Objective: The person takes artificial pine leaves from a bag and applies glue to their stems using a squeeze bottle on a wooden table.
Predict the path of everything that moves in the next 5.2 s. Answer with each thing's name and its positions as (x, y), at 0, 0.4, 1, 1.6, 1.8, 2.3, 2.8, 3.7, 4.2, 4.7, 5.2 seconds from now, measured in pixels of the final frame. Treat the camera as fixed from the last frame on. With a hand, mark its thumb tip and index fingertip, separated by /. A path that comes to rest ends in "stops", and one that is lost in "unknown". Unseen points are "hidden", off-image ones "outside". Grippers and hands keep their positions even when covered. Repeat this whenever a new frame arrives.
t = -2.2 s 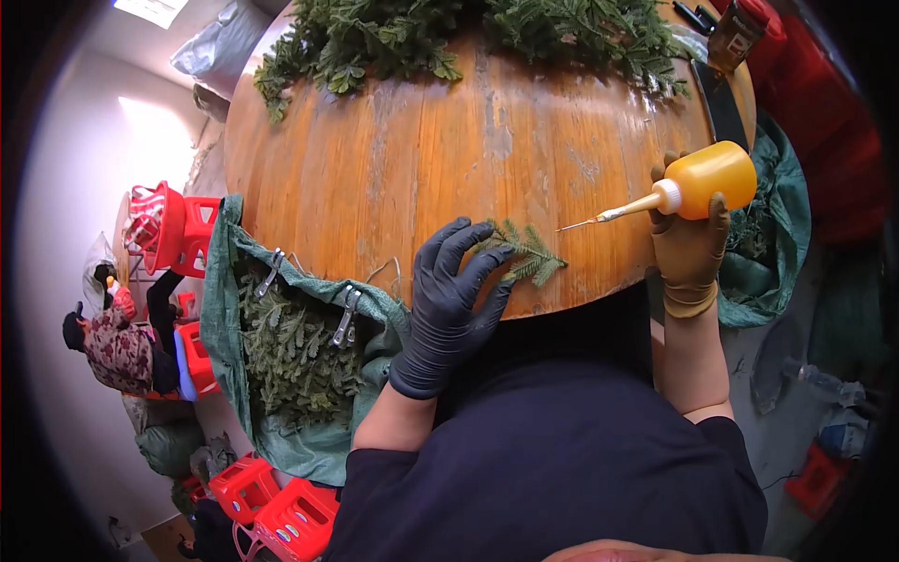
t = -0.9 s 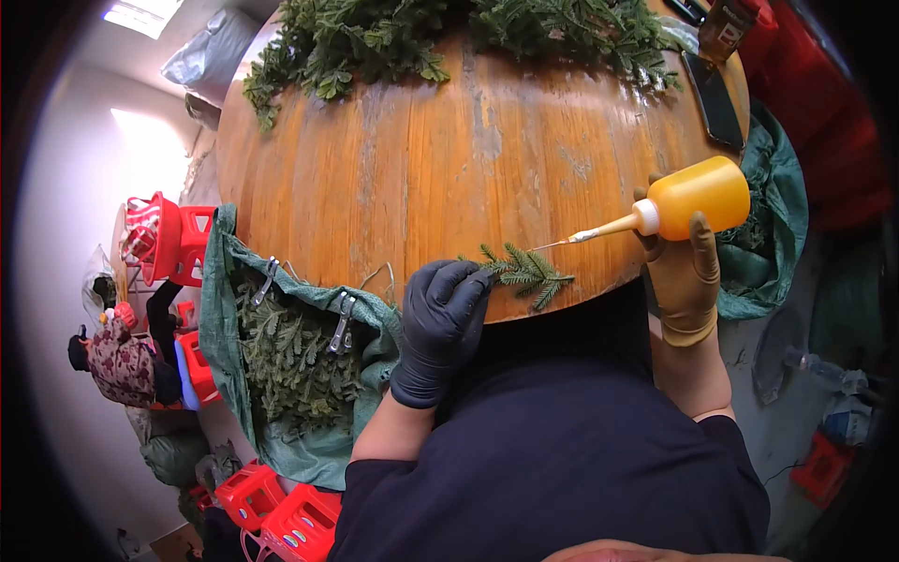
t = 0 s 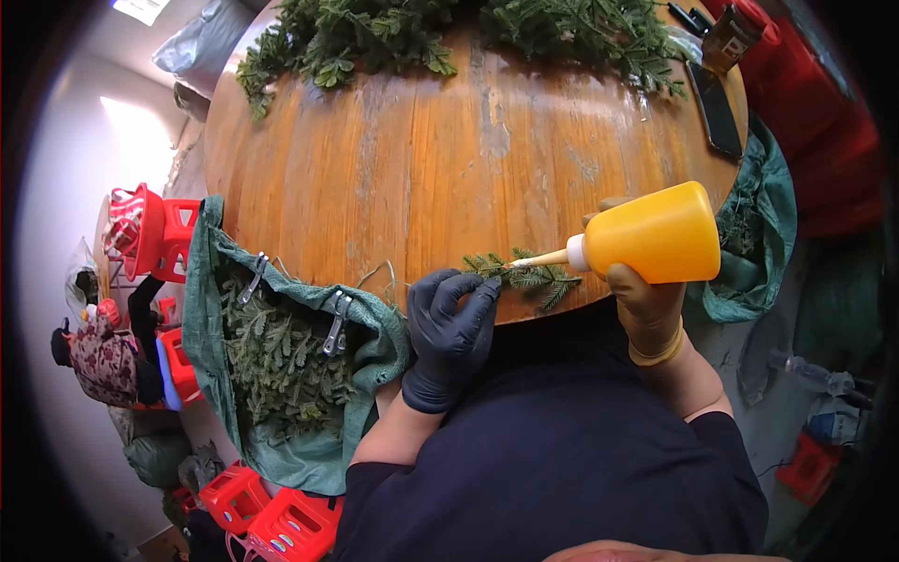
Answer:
yellow glue squeeze bottle: (649, 236) (663, 240) (661, 239) (684, 249) (688, 256) (713, 267) (739, 268) (712, 197) (726, 199) (701, 198) (610, 163)
artificial pine sprig: hidden hidden hidden hidden hidden hidden hidden hidden (538, 141) (492, 232) (374, 239)
artificial pine sprig: hidden hidden hidden hidden hidden hidden hidden hidden hidden (506, 168) (479, 147)
left hand: (486, 295)/(492, 283) (488, 292)/(492, 282) (488, 291)/(492, 281) (532, 289)/(516, 225) (532, 290)/(533, 233) (533, 288)/(533, 240) (530, 291)/(537, 248) (433, 77)/(454, 51) (504, 179)/(503, 157) (442, 267)/(435, 250) (341, 273)/(338, 255)
right hand: (603, 255)/(612, 222) (617, 253)/(622, 227) (614, 257)/(612, 230) (638, 256)/(644, 241) (643, 266)/(650, 247) (673, 274)/(684, 250) (715, 283)/(720, 241) (706, 220)/(690, 169) (739, 217)/(700, 175) (721, 214)/(673, 174) (628, 157)/(582, 142)

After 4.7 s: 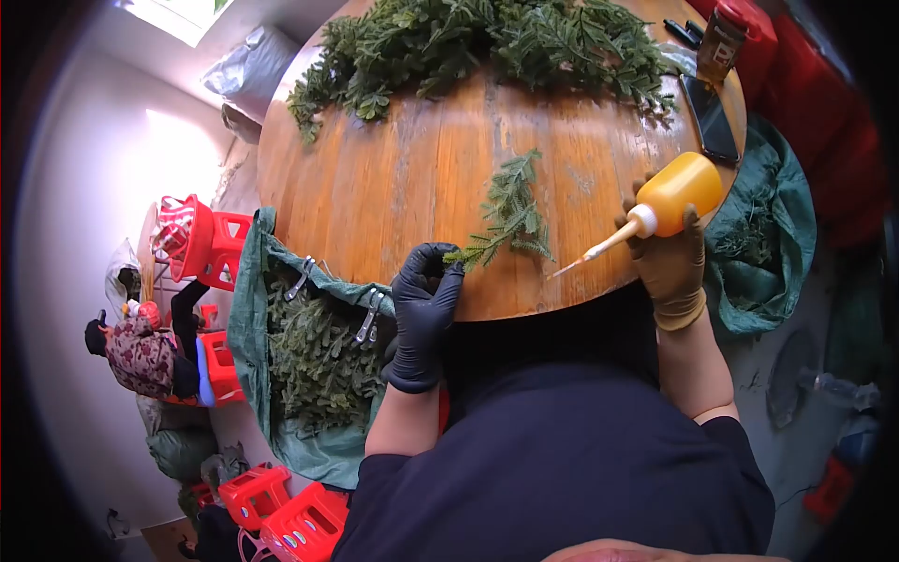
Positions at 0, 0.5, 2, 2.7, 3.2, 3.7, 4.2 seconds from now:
yellow glue squeeze bottle: (677, 195) (589, 172) (671, 220) (630, 232) (639, 232) (650, 233) (675, 231)
artificial pine sprig: (497, 236) (399, 236) (526, 270) stops
artificial pine sprig: (514, 185) (489, 165) (497, 167) stops
left hand: (456, 265)/(450, 250) (373, 260)/(371, 247) (523, 314)/(531, 291) (526, 311)/(532, 289) (526, 309)/(534, 288) (525, 309)/(533, 287) (533, 303)/(536, 279)
right hand: (694, 207)/(651, 177) (601, 165)/(568, 157) (657, 247)/(660, 192) (592, 267)/(603, 216) (601, 249)/(604, 227) (614, 254)/(618, 224) (642, 244)/(644, 226)

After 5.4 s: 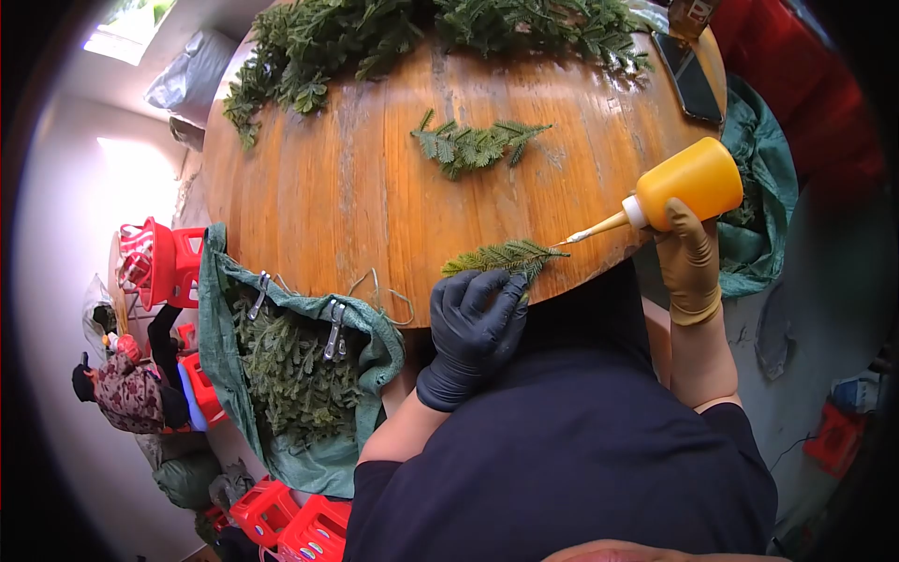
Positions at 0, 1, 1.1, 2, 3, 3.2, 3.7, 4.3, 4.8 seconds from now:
yellow glue squeeze bottle: (687, 185) (680, 150) (679, 150) (634, 124) (674, 162) (652, 168) (589, 182) (598, 182) (648, 178)
artificial pine sprig: (504, 260) (253, 332) hidden hidden hidden hidden hidden hidden hidden
artificial pine sprig: (452, 146) (452, 146) (452, 146) (504, 176) (483, 239) (488, 250) (497, 255) stops
artificial pine sprig: (499, 140) (499, 140) (499, 140) (545, 162) (569, 148) stops
left hand: (516, 298)/(520, 279) (264, 363)/(249, 358) (248, 374)/(230, 360) (502, 190)/(509, 172) (454, 270)/(434, 227) (458, 277)/(457, 241) (458, 283)/(458, 240) (462, 282)/(460, 239) (468, 280)/(462, 236)
right hand: (672, 203)/(671, 174) (678, 165)/(661, 132) (678, 163)/(663, 128) (657, 130)/(607, 103) (671, 179)/(656, 143) (650, 197)/(630, 149) (569, 217)/(565, 159) (574, 215)/(573, 164) (627, 205)/(626, 159)

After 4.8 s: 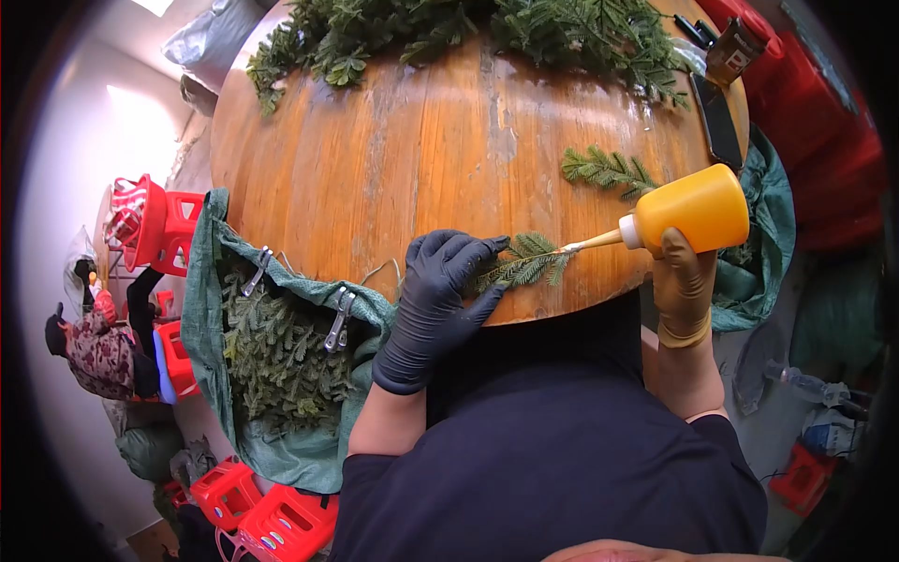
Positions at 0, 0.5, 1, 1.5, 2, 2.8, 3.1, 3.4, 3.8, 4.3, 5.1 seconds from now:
yellow glue squeeze bottle: (688, 212) (722, 224) (739, 219) (764, 246) (789, 276) (689, 203) (628, 197) (605, 195) (613, 189) (654, 183) (719, 190)
artificial pine sprig: (523, 263) (527, 260) (285, 340) hidden hidden hidden hidden hidden hidden hidden hidden
artificial pine sprig: (607, 171) (607, 171) (607, 171) (607, 171) (628, 179) (498, 261) (496, 262) (497, 263) (504, 260) stops
left hand: (498, 284)/(502, 239) (494, 284)/(500, 241) (284, 368)/(252, 352) (316, 338)/(285, 314) (636, 198)/(647, 162) (491, 291)/(465, 226) (481, 284)/(470, 225) (486, 286)/(475, 226) stops
right hand: (668, 234)/(669, 191) (705, 237)/(708, 207) (735, 240)/(711, 205) (762, 269)/(753, 230) (791, 294)/(781, 251) (682, 240)/(672, 174) (608, 230)/(603, 179) (582, 231)/(579, 177) (587, 219)/(589, 179) (633, 208)/(634, 171) (713, 208)/(704, 174)

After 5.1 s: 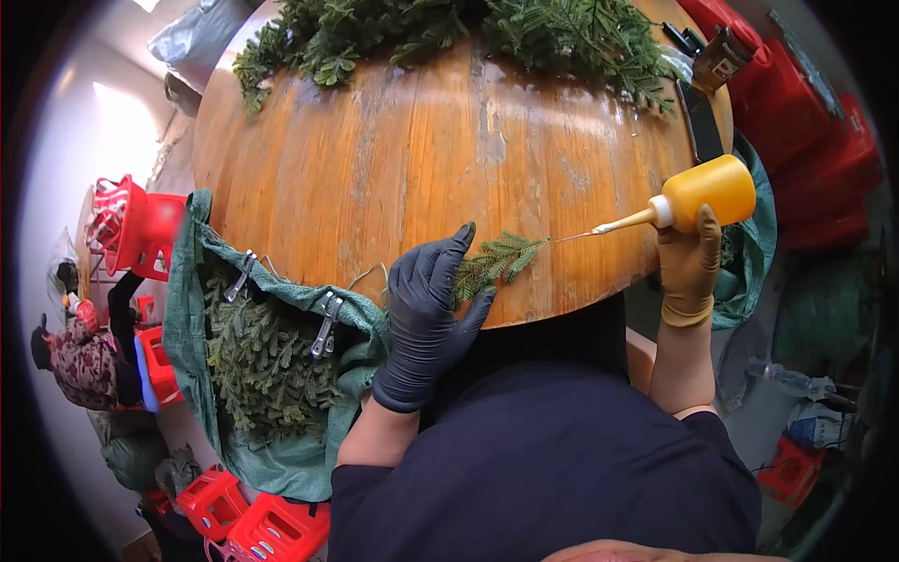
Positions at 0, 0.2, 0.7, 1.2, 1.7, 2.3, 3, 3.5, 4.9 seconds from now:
yellow glue squeeze bottle: (707, 194) (699, 185) (691, 183) (696, 191) (698, 188) (695, 190) (649, 199) (619, 196) (639, 168)
artificial pine sprig: hidden hidden hidden hidden (351, 72) (504, 272) (498, 274) (494, 274) (503, 269)
artificial pine sprig: hidden hidden hidden hidden hidden (498, 227) (501, 209) stops
left hand: (480, 286)/(470, 227) (472, 288)/(461, 229) (233, 401)/(197, 401) (317, 226)/(274, 185) (358, 79)/(345, 64) (467, 294)/(480, 275) (478, 299)/(487, 249) stops
right hand: (700, 211)/(691, 178) (705, 203)/(686, 171) (693, 199)/(669, 163) (700, 207)/(679, 175) (704, 205)/(677, 173) (699, 207)/(675, 174) (643, 234)/(633, 174) (606, 227)/(600, 182) (630, 187)/(621, 157)

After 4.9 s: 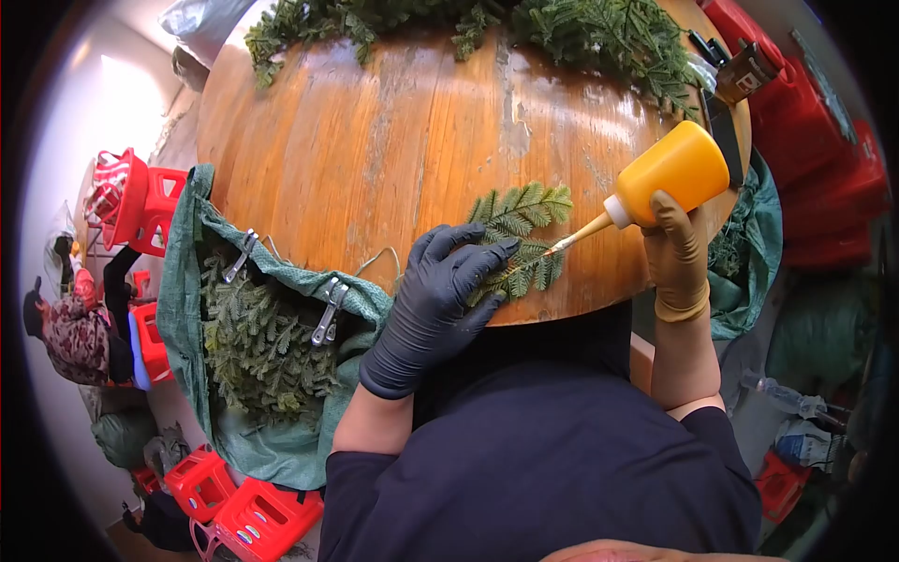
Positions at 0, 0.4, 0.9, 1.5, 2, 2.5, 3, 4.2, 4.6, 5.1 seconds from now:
yellow glue squeeze bottle: (670, 176) (693, 174) (704, 171) (726, 202) (737, 213) (740, 217) (735, 209) (736, 215) (721, 217) (671, 208)
artificial pine sprig: (523, 267) (526, 263) (529, 262) (557, 253) (584, 257) (587, 259) (282, 314) hidden hidden hidden
artificial pine sprig: (521, 209) (521, 209) (521, 209) (521, 209) (521, 209) (521, 209) (521, 209) (587, 243) (532, 258) (528, 256)
left hand: (493, 292)/(511, 242) (497, 295)/(512, 245) (497, 297)/(513, 246) (559, 273)/(553, 217) (566, 267)/(589, 207) (567, 270)/(589, 216) (297, 317)/(253, 280) (554, 257)/(578, 219) (503, 300)/(496, 247) (500, 289)/(501, 246)
right hand: (660, 194)/(651, 162) (675, 199)/(685, 149) (691, 192)/(691, 153) (725, 217)/(712, 187) (732, 229)/(724, 197) (726, 232)/(729, 198) (730, 222)/(721, 190) (747, 232)/(724, 195) (733, 237)/(705, 193) (653, 238)/(651, 183)

